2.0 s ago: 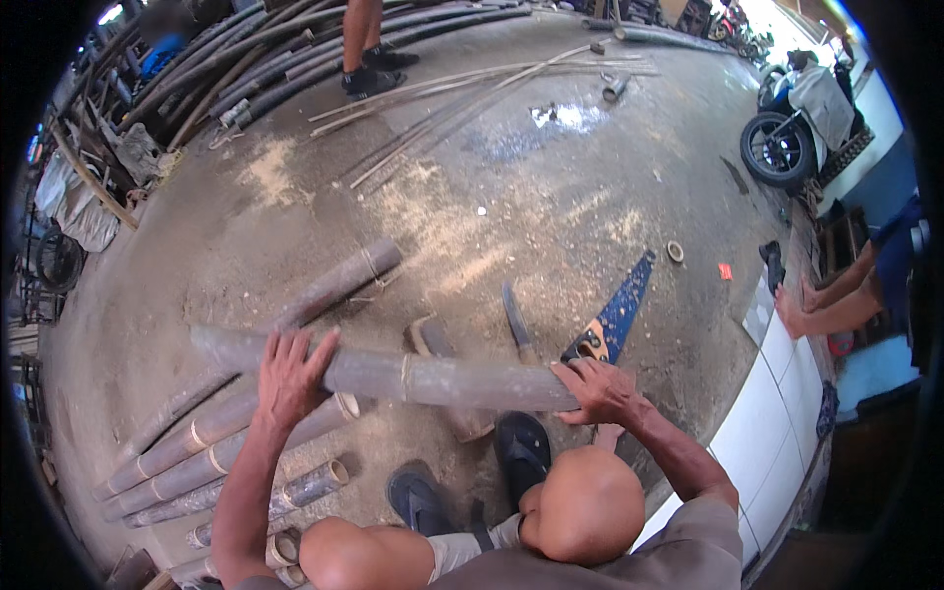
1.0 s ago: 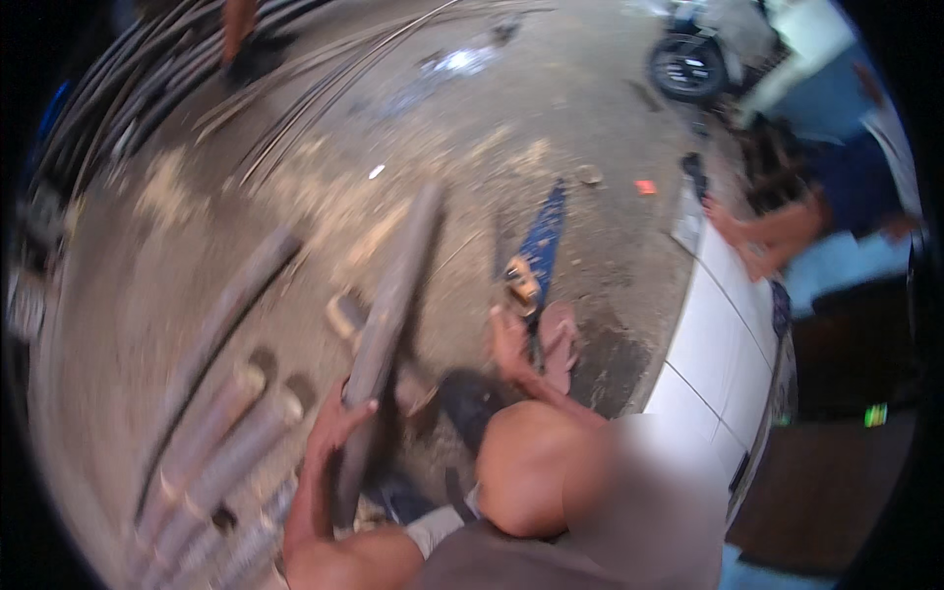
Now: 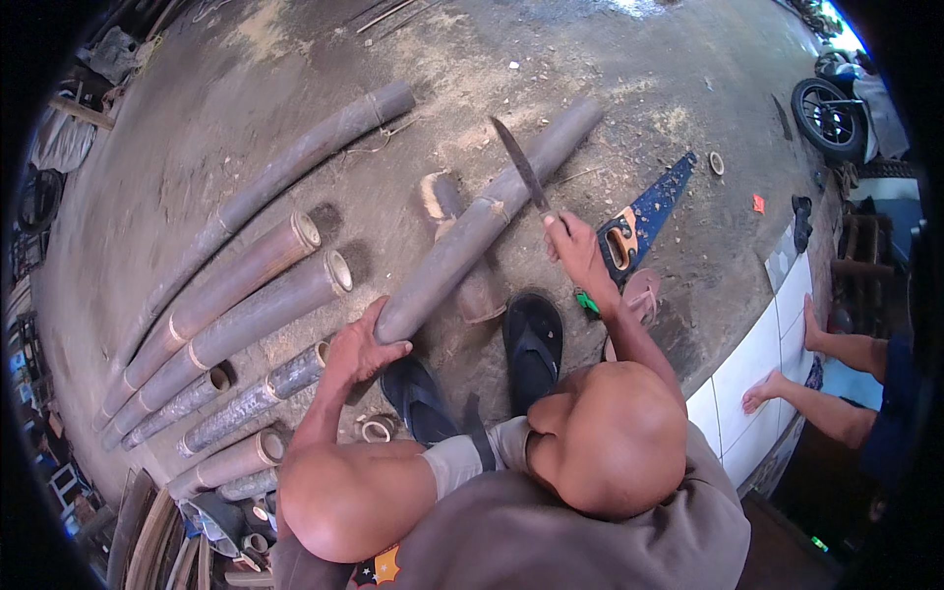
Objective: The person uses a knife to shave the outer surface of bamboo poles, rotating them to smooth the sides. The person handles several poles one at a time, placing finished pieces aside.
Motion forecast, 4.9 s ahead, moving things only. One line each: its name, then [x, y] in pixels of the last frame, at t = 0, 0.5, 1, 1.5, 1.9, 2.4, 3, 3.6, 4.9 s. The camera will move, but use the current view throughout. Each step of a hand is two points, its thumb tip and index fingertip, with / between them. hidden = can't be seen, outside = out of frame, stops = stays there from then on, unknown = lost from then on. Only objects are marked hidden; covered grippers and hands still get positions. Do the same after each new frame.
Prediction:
long knife with wooden handle: [527, 174] [534, 165] [489, 193] [489, 197] [530, 170] [499, 184] [504, 170] [454, 260] [478, 226]
left hand: [407, 350]/[382, 298] [409, 350]/[384, 310] [412, 352]/[386, 309] [414, 355]/[387, 312] [417, 352]/[389, 311] [412, 359]/[382, 318] [415, 355]/[384, 315] [422, 355]/[389, 309] [418, 345]/[402, 310]
right hand: [548, 220]/[549, 225] [540, 191]/[534, 215] [516, 216]/[522, 236] [529, 203]/[527, 223] [526, 214]/[525, 236] [514, 217]/[520, 236] [511, 205]/[504, 226] [486, 284]/[504, 271] [495, 271]/[501, 259]

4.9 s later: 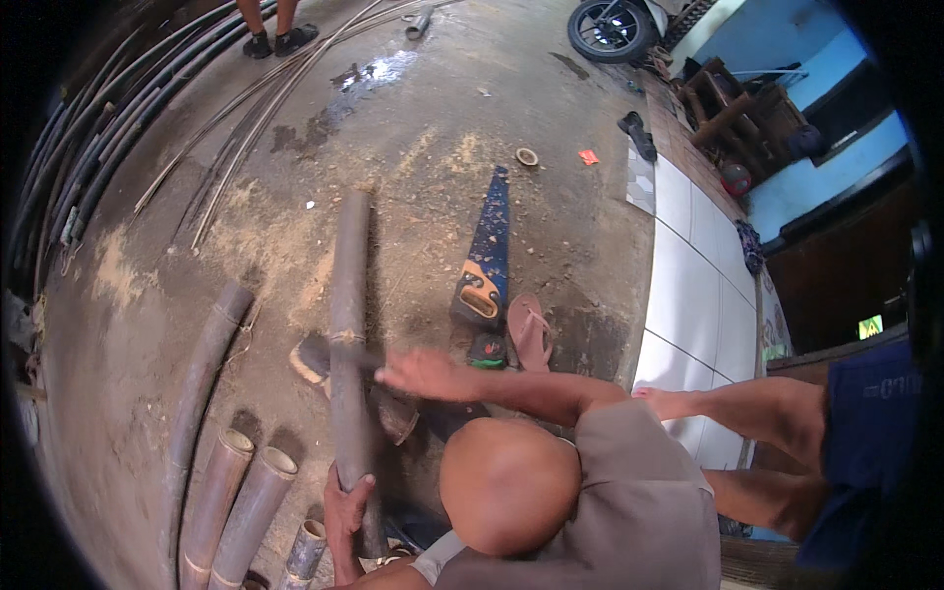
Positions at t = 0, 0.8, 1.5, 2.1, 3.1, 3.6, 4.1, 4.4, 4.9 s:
gray bamboo pole with a middle node: [347, 351] [349, 354] [356, 352] [356, 368] [352, 384] [353, 390] [359, 365] [354, 363] [348, 364]
long knife with wooden handle: [361, 360] [362, 375] [370, 274] [365, 344] hidden hidden [379, 343] [373, 339] [358, 338]
left hand: [372, 483]/[347, 461] [374, 482]/[345, 461] [374, 475]/[365, 461] [372, 468]/[367, 458] [382, 444]/[377, 429] [374, 444]/[368, 433] [376, 441]/[371, 433] [370, 451]/[370, 446] [374, 469]/[374, 459]
right hand: [394, 389]/[393, 376] [396, 379]/[402, 360] [391, 303]/[409, 292] [399, 348]/[410, 326] [403, 263]/[409, 256] [414, 290]/[410, 279] [412, 344]/[417, 326] [407, 342]/[409, 322] [399, 341]/[395, 331]

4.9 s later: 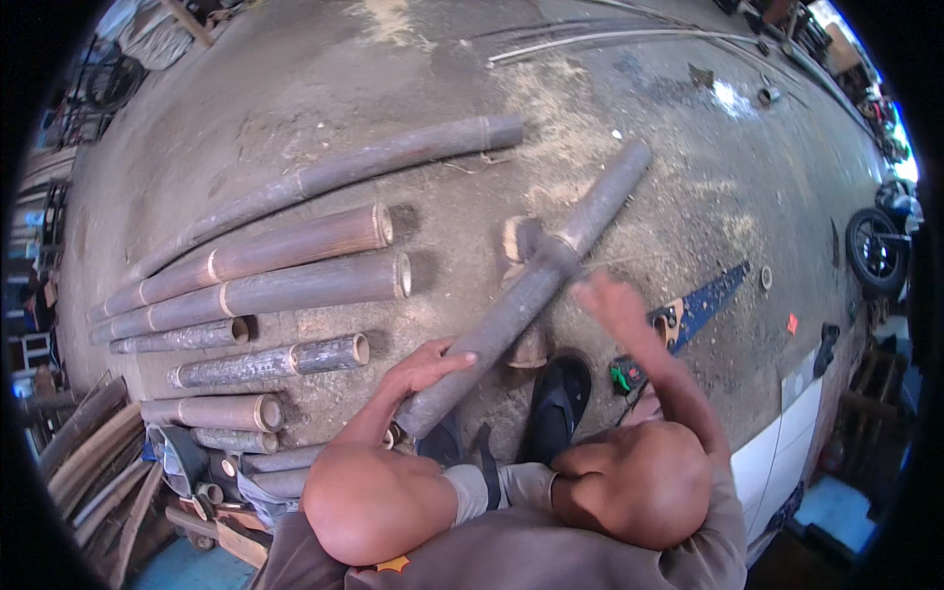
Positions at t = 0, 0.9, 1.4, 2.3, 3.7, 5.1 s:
long knife with wooden handle: [561, 258] [517, 319] [537, 289] [506, 336] [568, 275] hidden
left hand: [477, 360]/[472, 349] [451, 366]/[456, 365] [461, 378]/[450, 351] [466, 371]/[464, 357] [453, 365]/[456, 375] [444, 354]/[452, 372]
right hand: [586, 295]/[590, 285] [553, 336]/[568, 322] [554, 322]/[576, 314] [555, 336]/[570, 324] [578, 317]/[588, 309] [572, 304]/[591, 301]

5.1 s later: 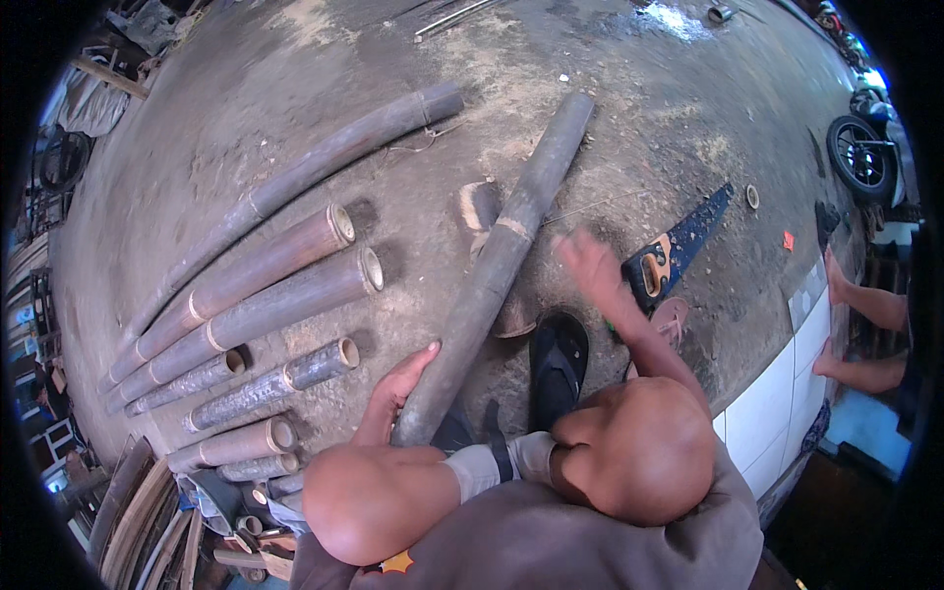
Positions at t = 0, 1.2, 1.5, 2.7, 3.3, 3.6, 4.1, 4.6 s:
gray bamboo pole with a middle node: [506, 246] [483, 246] [483, 244] [501, 243] [498, 255] [491, 241] [462, 221] [445, 220]
long knife with wooden handle: hidden [524, 270] [500, 290] [504, 275] [538, 247] [582, 211] [620, 224] [616, 256]
left hand: [432, 339]/[447, 355] [421, 345]/[427, 347] [424, 340]/[434, 352] [423, 331]/[449, 355] [421, 328]/[444, 348] [418, 319]/[446, 342] [406, 333]/[383, 291] [354, 314]/[347, 271]
right hand: [549, 260]/[569, 254] [535, 269]/[553, 264] [525, 277]/[540, 268] [539, 273]/[555, 264] [532, 280]/[549, 268] [557, 246]/[566, 246] [573, 248]/[597, 234] [661, 419]/[683, 421]

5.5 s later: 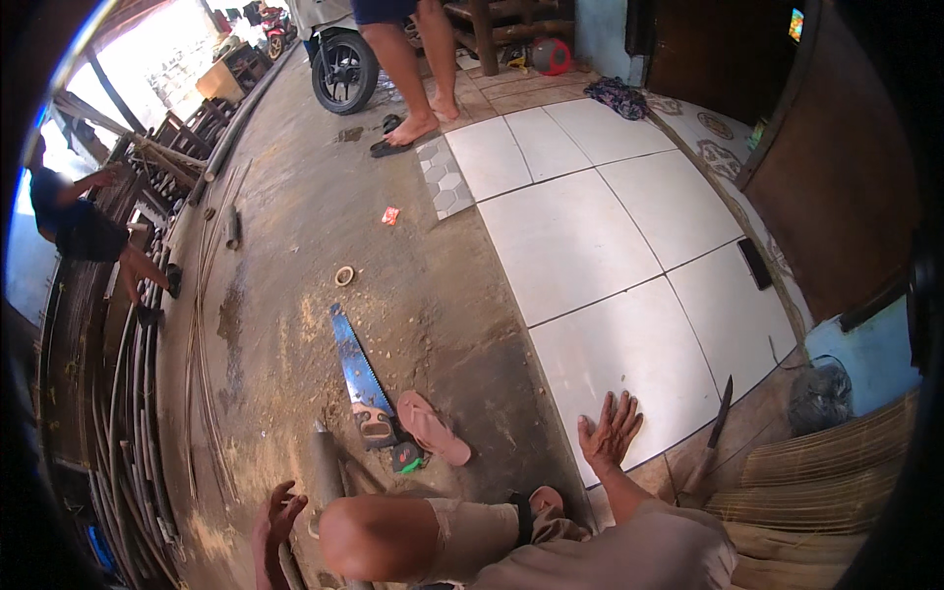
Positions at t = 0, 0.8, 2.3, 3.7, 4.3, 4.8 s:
left hand: [304, 497]/[289, 482] [432, 240]/[435, 179] [316, 585]/[301, 565] [315, 587]/[302, 570] stops
right hand: [586, 422]/[616, 396] [592, 422]/[622, 396] [594, 408]/[624, 376] [583, 411]/[613, 379] [580, 410]/[610, 378] unknown

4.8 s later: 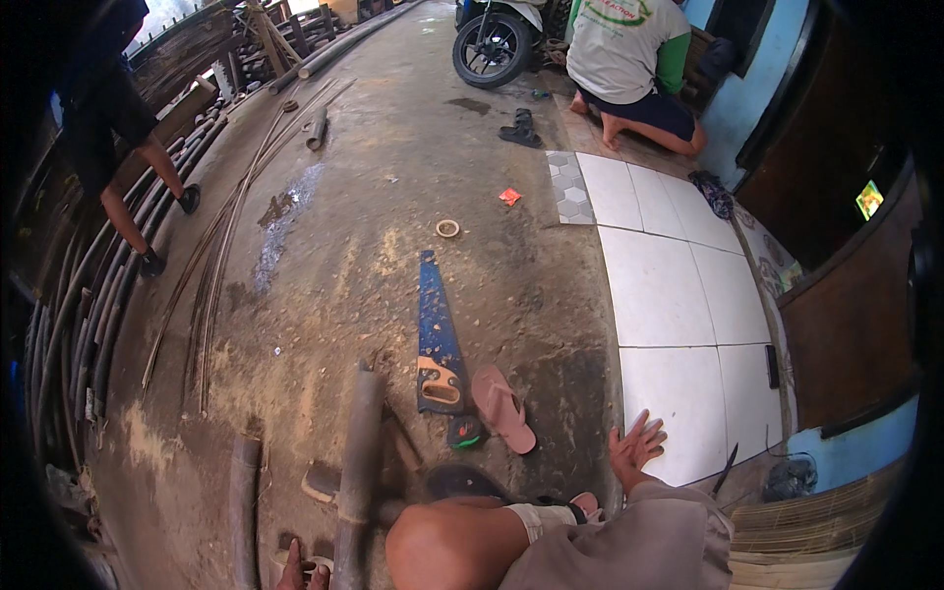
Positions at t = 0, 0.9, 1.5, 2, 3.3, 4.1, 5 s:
gray bamboo pole with a middle node: [352, 516] [352, 516] [361, 518] outside outside stops
long knife with wooden handle: [394, 425] [394, 425] [394, 425] [379, 408] [370, 426] [366, 523] [348, 506]
left hand: [320, 572]/[297, 541] outside/[278, 563] [381, 534]/[342, 516] outside [387, 563]/[346, 542] [381, 538]/[358, 527] [383, 534]/[355, 530]

